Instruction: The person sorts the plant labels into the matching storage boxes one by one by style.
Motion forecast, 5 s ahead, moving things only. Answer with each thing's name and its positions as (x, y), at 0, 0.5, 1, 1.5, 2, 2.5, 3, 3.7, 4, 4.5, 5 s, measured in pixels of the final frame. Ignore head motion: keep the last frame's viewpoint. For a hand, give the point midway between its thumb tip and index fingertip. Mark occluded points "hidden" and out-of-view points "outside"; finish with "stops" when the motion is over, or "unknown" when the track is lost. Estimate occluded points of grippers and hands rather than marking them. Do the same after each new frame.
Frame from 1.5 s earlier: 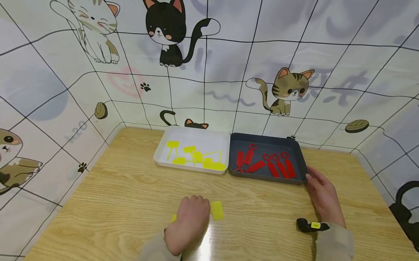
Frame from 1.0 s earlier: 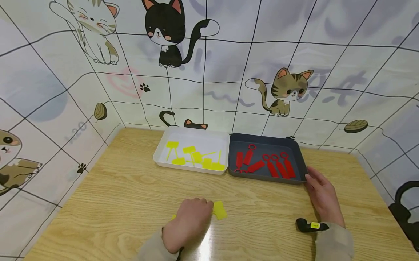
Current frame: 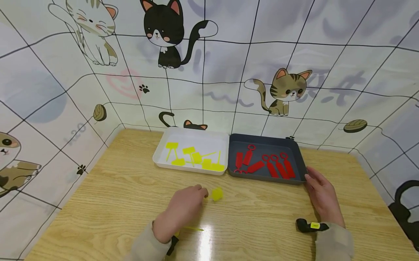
yellow T-shaped plant label: (216, 194) (211, 174) (211, 157) (206, 148) (205, 145) stops
left hand: (205, 199) (203, 181) (202, 164) (198, 154) (201, 151) (205, 155) (209, 156) (210, 157) (210, 156) (208, 151) (208, 170)

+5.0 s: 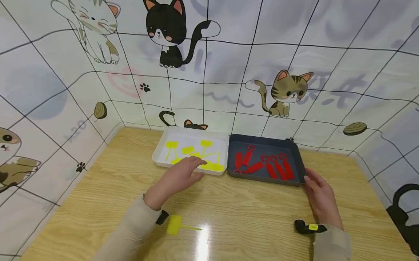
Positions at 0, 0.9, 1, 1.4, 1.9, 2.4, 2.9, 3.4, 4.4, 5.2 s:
yellow T-shaped plant label: (175, 225) (175, 225) (175, 225) (176, 224) (176, 224) (175, 225) (178, 221) (181, 213) (180, 213) (187, 211)
left hand: (207, 170) (186, 212) (185, 216) (178, 223) (176, 224) (174, 226) (175, 218) (179, 211) (179, 212) (187, 208)

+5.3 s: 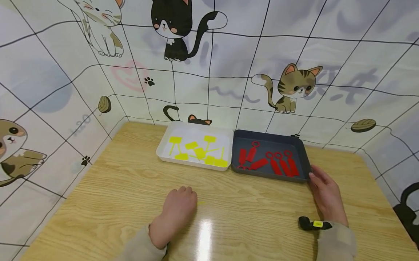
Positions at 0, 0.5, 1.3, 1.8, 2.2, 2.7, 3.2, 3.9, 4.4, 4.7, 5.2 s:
yellow T-shaped plant label: (192, 206) (197, 205) (201, 195) (194, 208) (197, 201) (199, 179) (191, 148) (191, 138) stops
left hand: (190, 203) (188, 203) (196, 201) (201, 200) (204, 191) (199, 170) (188, 148) (190, 132) (190, 134) (190, 137) (192, 140)

